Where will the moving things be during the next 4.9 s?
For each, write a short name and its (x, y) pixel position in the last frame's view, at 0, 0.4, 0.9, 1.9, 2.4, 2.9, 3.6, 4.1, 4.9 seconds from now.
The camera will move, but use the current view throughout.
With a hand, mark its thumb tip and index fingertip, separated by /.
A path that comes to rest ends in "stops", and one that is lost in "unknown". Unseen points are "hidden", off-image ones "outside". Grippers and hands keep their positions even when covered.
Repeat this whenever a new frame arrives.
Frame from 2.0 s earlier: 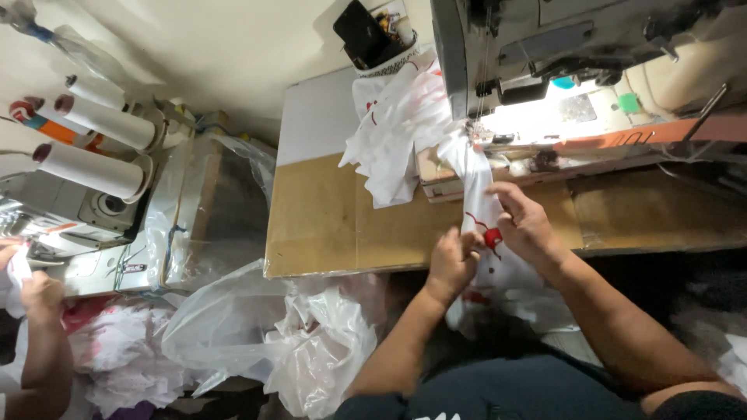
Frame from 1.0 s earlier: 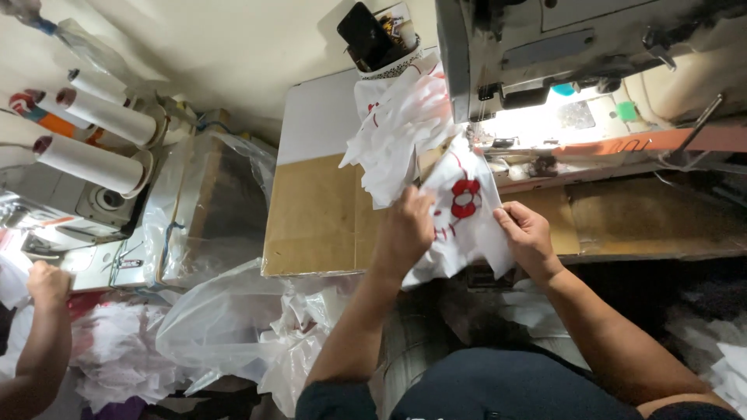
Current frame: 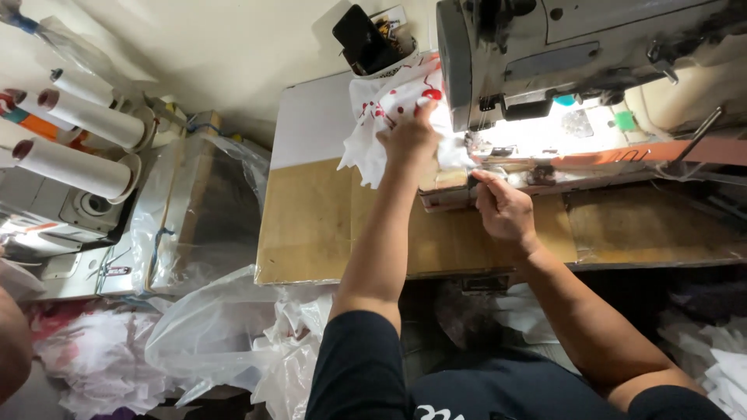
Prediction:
white Hello Kitty garment with orange trim: (414, 117) (438, 221) (489, 239) (427, 228) (447, 236) (442, 206) (442, 198) (430, 185) (418, 134)
white Hello Kitty garment with orange trim: (368, 140) (368, 140) (368, 140) (368, 140) (368, 140) (368, 140) (368, 140) (368, 140) (357, 108)
left hand: (430, 129)/(438, 104) (428, 241)/(429, 227) (411, 299)/(423, 283) (453, 188)/(468, 167) (469, 184)/(458, 157) (473, 229)/(480, 195) (439, 139)/(438, 115) (430, 246)/(443, 234) (392, 141)/(394, 135)
right hand: (481, 185)/(473, 172) (494, 216)/(475, 204) (580, 224)/(583, 226) (466, 232)/(460, 228) (523, 210)/(513, 213) (528, 218)/(530, 229) (483, 231)/(478, 235) (495, 225)/(492, 202) (487, 232)/(481, 222)

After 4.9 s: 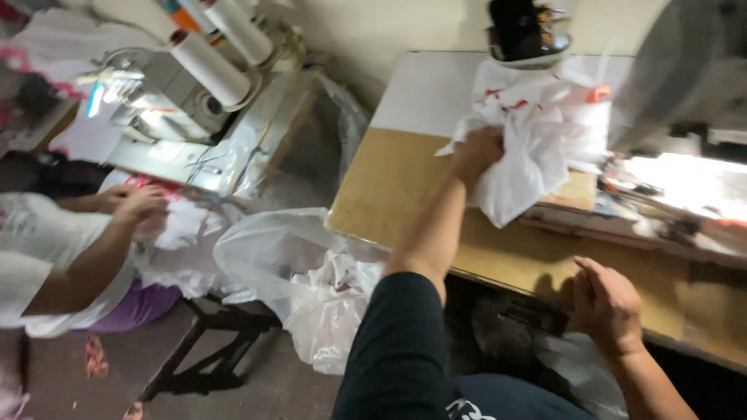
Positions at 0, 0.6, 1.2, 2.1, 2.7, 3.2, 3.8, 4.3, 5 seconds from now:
white Hello Kitty garment with orange trim: (531, 146) (466, 214) (468, 234) (451, 243) (435, 247) (435, 247) (429, 236) (441, 227) (444, 215)
white Hello Kitty garment with orange trim: (502, 99) (364, 175) (297, 236) (280, 329) (229, 342) stops
clear plastic bag of garments: (309, 280) (309, 280) (309, 280) (309, 297) (299, 302) (299, 309) (299, 312) (308, 287) (283, 302)
left hand: (505, 143)/(507, 138) (355, 255)/(358, 253) (344, 239)/(364, 238) (296, 283)/(288, 265) (298, 327)/(295, 324) (264, 336)/(257, 333) (279, 373)/(276, 354) (276, 295)/(271, 288) (227, 311)/(229, 281)
right hand: (582, 273)/(578, 260) (575, 279)/(569, 272) (557, 276)/(554, 269) (408, 360)/(389, 330) (386, 358)/(355, 336) (395, 330)/(385, 325) (398, 274)/(392, 272) (381, 246)/(379, 241) (406, 258)/(394, 227)

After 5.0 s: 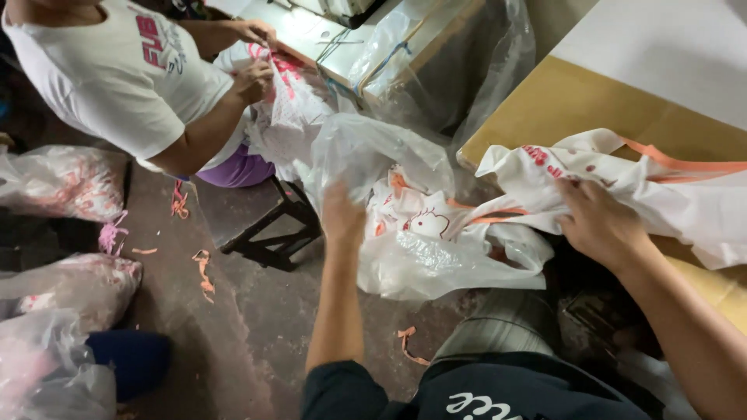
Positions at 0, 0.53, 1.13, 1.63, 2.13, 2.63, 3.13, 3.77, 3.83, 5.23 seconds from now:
white Hello Kitty garment with orange trim: (624, 187) (637, 140) (623, 95) (652, 119) outside stops
white Hello Kitty garment with orange trim: (449, 219) (449, 219) (499, 144) (442, 103) (434, 128) (439, 138) (431, 121) stops
clear plastic bag of garments: (409, 216) (391, 214) (406, 213) stops
white Hello Kitty garment piece: hidden hidden hidden hidden hidden hidden outside outside outside (742, 291)
left hand: (352, 203)/(359, 174) (444, 142)/(445, 140) (478, 168)/(486, 126) (437, 149)/(434, 135) (467, 177)/(464, 170) (442, 149)/(444, 142) (603, 204)/(613, 180) outside outside (712, 162)/(718, 162)
right hand: (560, 219)/(559, 179) (618, 143)/(610, 132) (583, 81)/(580, 71) (544, 160)/(541, 129) (536, 243)/(528, 220) (632, 308)/(617, 297) outside outside outside outside

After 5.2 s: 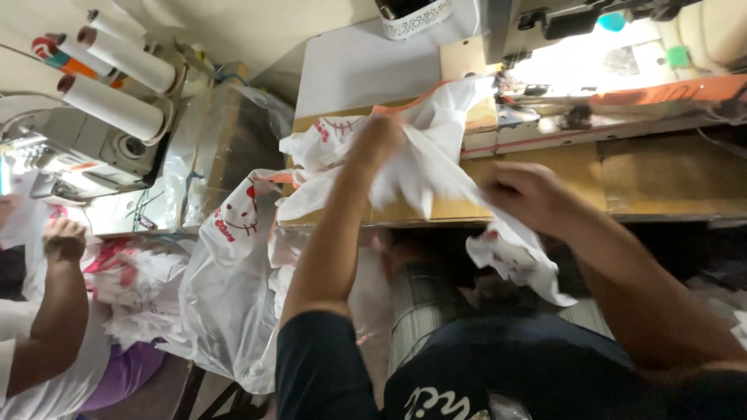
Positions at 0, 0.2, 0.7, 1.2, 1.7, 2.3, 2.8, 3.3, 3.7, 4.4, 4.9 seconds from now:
white Hello Kitty garment piece: (467, 192) (430, 167) (392, 199) (437, 168) (481, 177) (474, 148) (486, 137) (494, 146) (514, 172) (460, 150) (445, 95)
left hand: (399, 130)/(405, 127) (335, 125)/(344, 109) (413, 194)/(425, 176) (430, 124)/(441, 114) (494, 136)/(496, 107) (436, 171)/(435, 163) (455, 80)/(441, 66) (485, 222)/(486, 223) (495, 235)/(497, 233) (436, 132)/(436, 131) (482, 122)/(480, 94)
right hand: (487, 199)/(488, 197) (462, 189)/(461, 186) (452, 252)/(449, 247) (479, 198)/(482, 203) (534, 202)/(530, 212) (529, 185)/(523, 194) (517, 165)/(518, 178) (519, 196)/(520, 191) (636, 157)/(628, 141) (516, 155)/(509, 163) (509, 152)/(510, 133)

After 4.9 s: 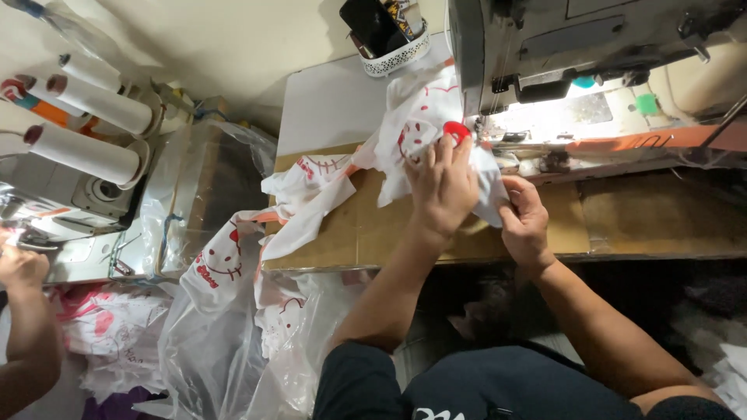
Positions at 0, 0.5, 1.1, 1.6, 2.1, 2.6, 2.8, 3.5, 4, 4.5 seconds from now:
white Hello Kitty garment piece: (432, 140) (420, 103) (433, 216) (456, 234) (371, 201) (433, 200) (452, 218) (464, 198) (458, 201) (452, 180)
left hand: (470, 168)/(467, 141) (441, 107)/(450, 85) (459, 207)/(461, 180) (448, 282)/(458, 265) (342, 226)/(353, 237) (457, 171)/(474, 155) (464, 189)/(468, 161) (470, 226)/(483, 210) (469, 197)/(467, 165) (444, 134)/(445, 111)
right hand: (498, 198)/(499, 180) (487, 174)/(481, 158) (464, 228)/(454, 222) (488, 245)/(484, 239) (406, 261)/(412, 236) (470, 236)/(466, 229) (512, 244)/(503, 243) (548, 217)/(541, 226) (533, 255)/(519, 255) (489, 212)/(491, 221)

